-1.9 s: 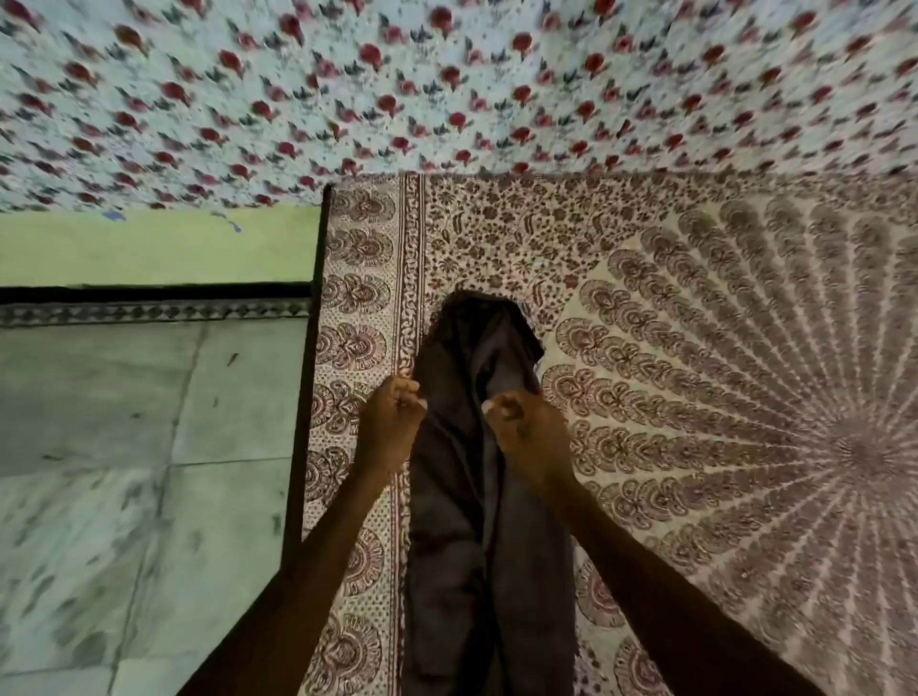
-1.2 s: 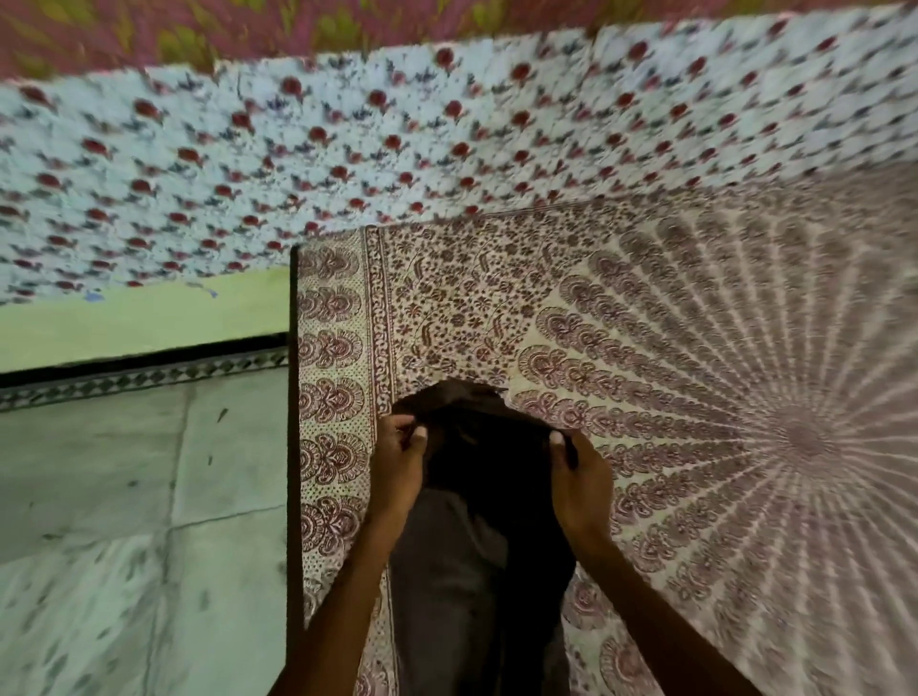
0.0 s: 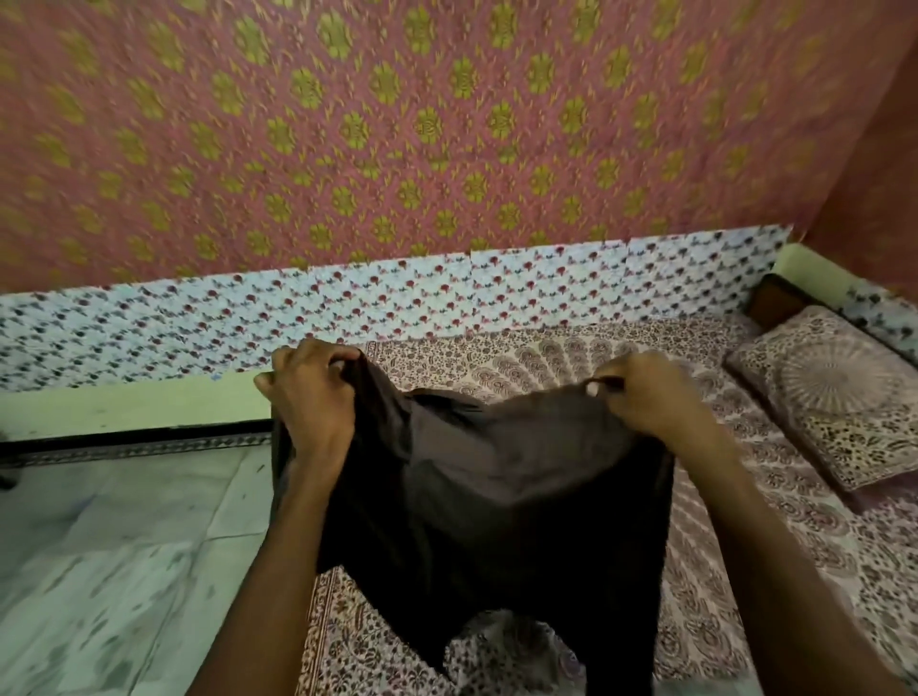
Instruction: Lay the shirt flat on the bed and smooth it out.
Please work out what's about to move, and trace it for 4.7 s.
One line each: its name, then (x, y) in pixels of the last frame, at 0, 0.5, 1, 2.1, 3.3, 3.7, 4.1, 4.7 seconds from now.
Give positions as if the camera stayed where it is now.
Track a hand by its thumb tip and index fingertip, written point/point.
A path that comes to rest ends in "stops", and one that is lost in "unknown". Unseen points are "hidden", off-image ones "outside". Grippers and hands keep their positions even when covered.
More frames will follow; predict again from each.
dark brown long-sleeved shirt: (495, 524) (498, 516) (506, 458) (488, 438) (525, 422) (507, 440) (507, 440) (518, 446)
left hand: (332, 364)/(355, 354) (423, 422)/(440, 413) (456, 409)/(452, 385) (528, 431)/(526, 422) (574, 419)/(575, 410) (544, 458)/(543, 451) (547, 496)/(550, 489) (467, 526)/(457, 517)
right hand: (593, 391)/(585, 396) (582, 425)/(576, 414) (564, 405)/(569, 387) (574, 432)/(590, 434) (637, 409)/(635, 411) (569, 481)/(575, 485) (597, 526)/(600, 531) (601, 534)/(611, 521)

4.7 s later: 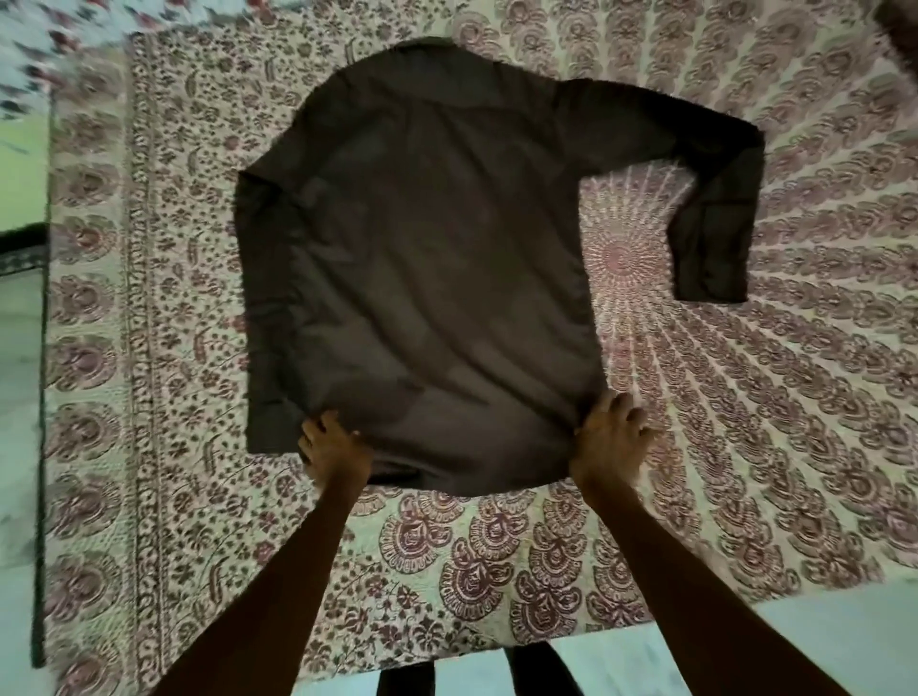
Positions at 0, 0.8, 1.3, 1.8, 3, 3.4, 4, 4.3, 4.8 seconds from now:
dark brown long-sleeved shirt: (438, 273) (396, 287) (351, 288) (368, 293) (307, 207) (313, 206) (340, 207) (352, 209) (338, 206)
left hand: (355, 439)/(337, 421) (252, 426)/(234, 426) (97, 396)/(103, 376) (146, 424)/(150, 388) (41, 244)/(14, 200) (95, 198)/(95, 181) (81, 173)/(42, 149) (99, 207)/(75, 192) (69, 229)/(55, 223)
right hand: (590, 430)/(609, 405) (294, 484)/(302, 445) (267, 471)/(268, 444) (268, 478)/(281, 470) (191, 196)/(187, 156) (204, 216)/(198, 189) (225, 221)/(211, 196) (217, 213)/(216, 179) (196, 215)/(186, 197)

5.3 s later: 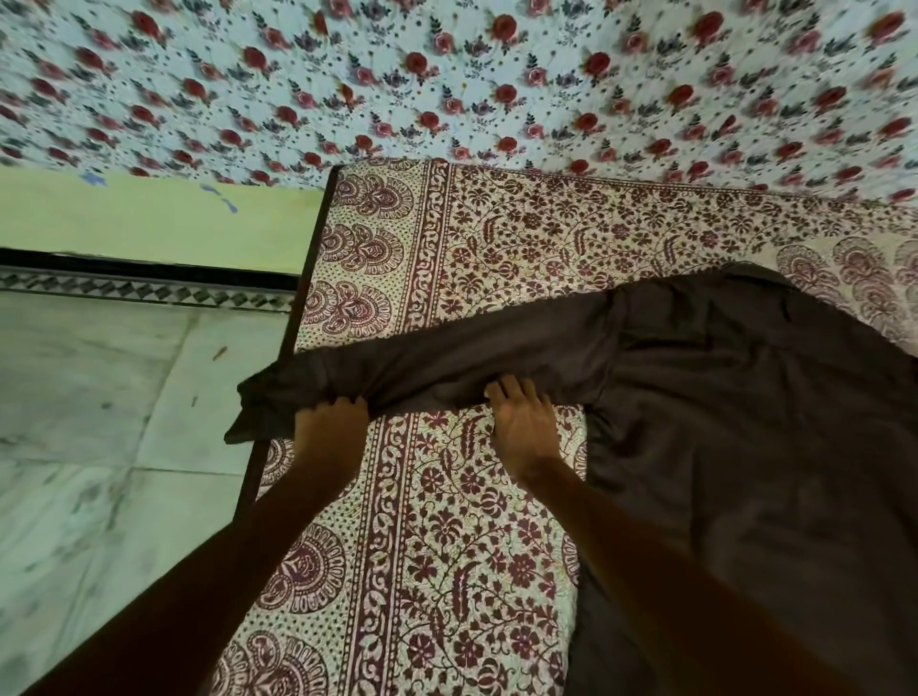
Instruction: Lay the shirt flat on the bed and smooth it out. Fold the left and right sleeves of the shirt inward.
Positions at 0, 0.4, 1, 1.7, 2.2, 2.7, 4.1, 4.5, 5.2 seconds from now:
dark brown long-sleeved shirt: (753, 509) (762, 520) (763, 505) (747, 499) (749, 502) (730, 512) (720, 456) (750, 472) (917, 526)
left hand: (355, 416)/(356, 402) (447, 361)/(443, 336) (503, 288)/(489, 280) (616, 331)/(600, 298) (692, 390)/(673, 330) (688, 396)/(671, 333) (890, 415)/(877, 361) (890, 433)/(890, 368) outside
right hand: (502, 432)/(493, 400) (518, 425)/(500, 393) (619, 321)/(624, 290) (684, 325)/(689, 299) (743, 362)/(760, 338) (806, 366)/(801, 355) outside outside outside

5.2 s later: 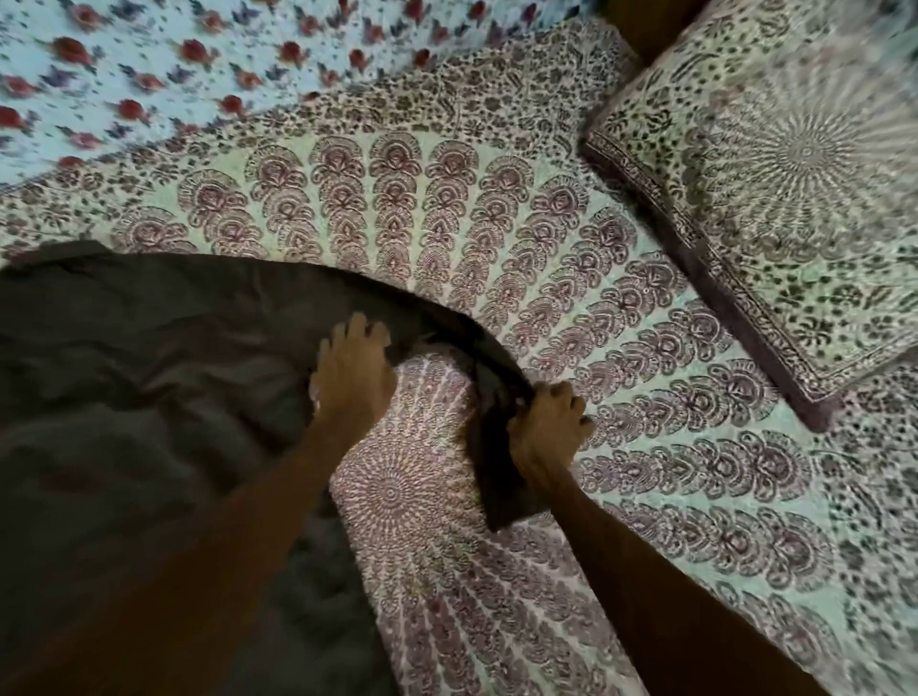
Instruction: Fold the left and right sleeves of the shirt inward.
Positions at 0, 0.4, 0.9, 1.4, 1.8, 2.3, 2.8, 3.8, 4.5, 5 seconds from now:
dark brown long-sleeved shirt: (136, 509) (194, 453) (237, 425) (234, 434) (228, 429) (116, 485) (176, 452) (146, 553) (92, 599) (86, 601)
left hand: (381, 364)/(378, 344) (473, 308)/(453, 268) (503, 309)/(469, 267) (505, 308)/(470, 268) (401, 292)/(369, 265) (310, 318)/(295, 290) (323, 321)/(279, 293) (244, 460)/(217, 423) outside outside
right hand: (523, 401)/(540, 392) (582, 275)/(595, 285) (585, 266)/(595, 251) (599, 271)/(619, 250) (566, 304)/(579, 274) (321, 313)/(328, 281) (529, 299)/(549, 271) (334, 448)/(334, 400) outside/(317, 629) outside

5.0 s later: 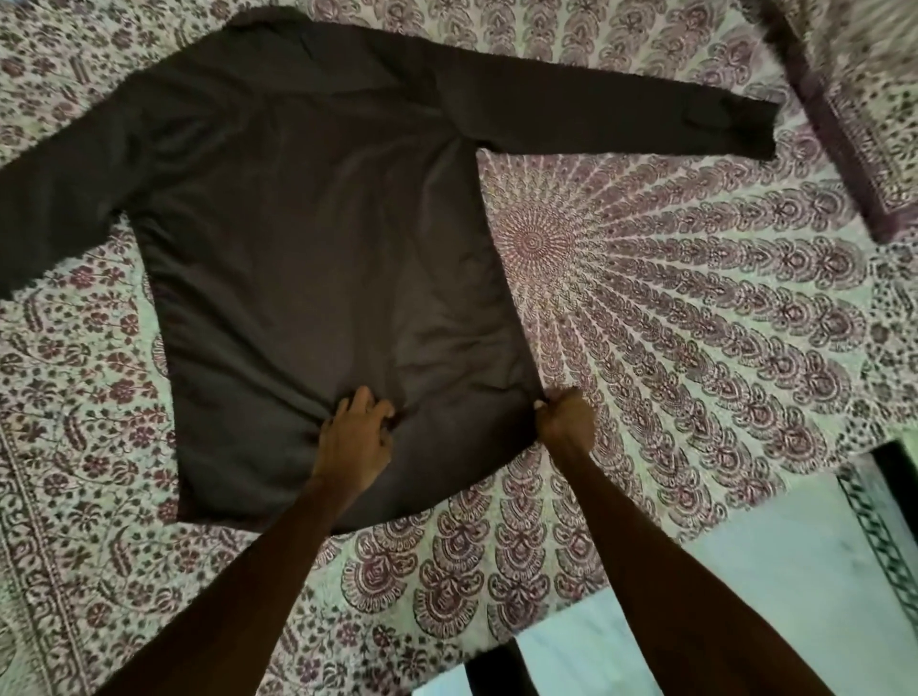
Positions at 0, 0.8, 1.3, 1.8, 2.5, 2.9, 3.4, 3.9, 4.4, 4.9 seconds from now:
dark brown long-sleeved shirt: (333, 273) (339, 276) (307, 294) (294, 290) (308, 310) (311, 274) (288, 239) (217, 228) (161, 239) (209, 233)
left hand: (384, 438)/(389, 419) (223, 495)/(194, 507) (186, 517)/(178, 530) (171, 535)/(191, 504) (130, 408)/(146, 404) (43, 210)/(14, 189) (8, 217)/outside outside outside outside
right hand: (539, 401)/(554, 400) (327, 505)/(328, 494) (268, 526)/(294, 516) (254, 551)/(281, 525) (207, 389)/(226, 390) (127, 173)/(135, 151) (102, 144)/(118, 109) outside/(33, 150) outside/(27, 163) (37, 180)/(48, 147)

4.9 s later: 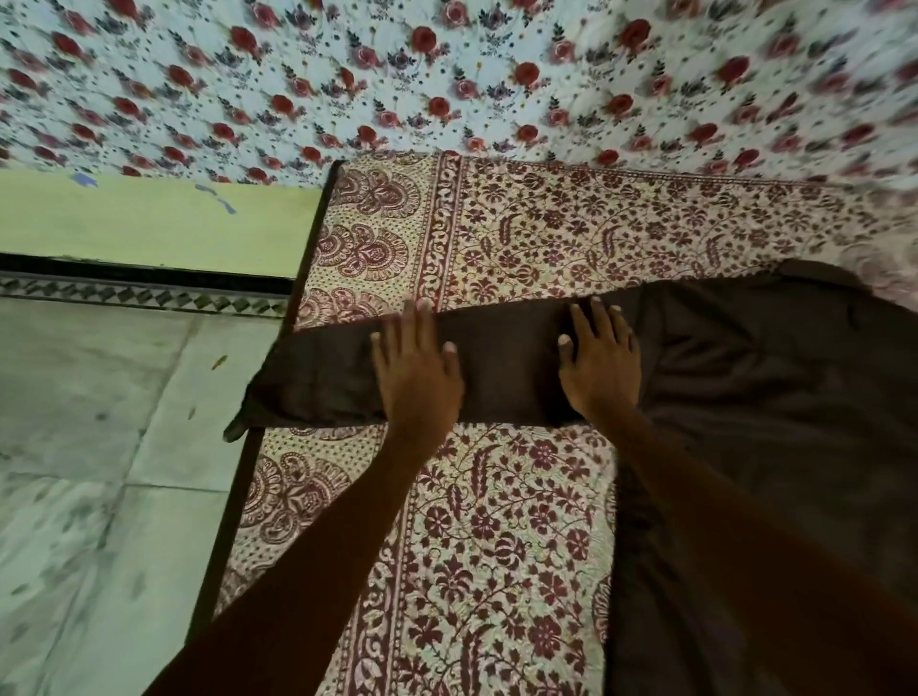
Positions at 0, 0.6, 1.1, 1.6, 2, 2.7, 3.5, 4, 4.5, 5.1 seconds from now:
dark brown long-sleeved shirt: (796, 517) (818, 527) (781, 507) (720, 504) (729, 516) (700, 521) (887, 627) (893, 605) outside outside
left hand: (445, 339)/(416, 302) (522, 355)/(499, 311) (428, 360)/(409, 318) (294, 342)/(273, 324) (275, 373)/(255, 366) (259, 403)/(206, 398) (638, 352)/(625, 333) (671, 283)/(648, 291) (812, 304)/(782, 300) (858, 348)/(834, 295)
right hand: (565, 334)/(581, 304) (599, 342)/(629, 312) (456, 342)/(493, 313) (446, 346)/(486, 316) (389, 383)/(410, 342) (439, 428)/(443, 400) (644, 540)/(649, 543) (675, 536)/(672, 535) (831, 608)/(821, 610) (892, 646)/(885, 644)

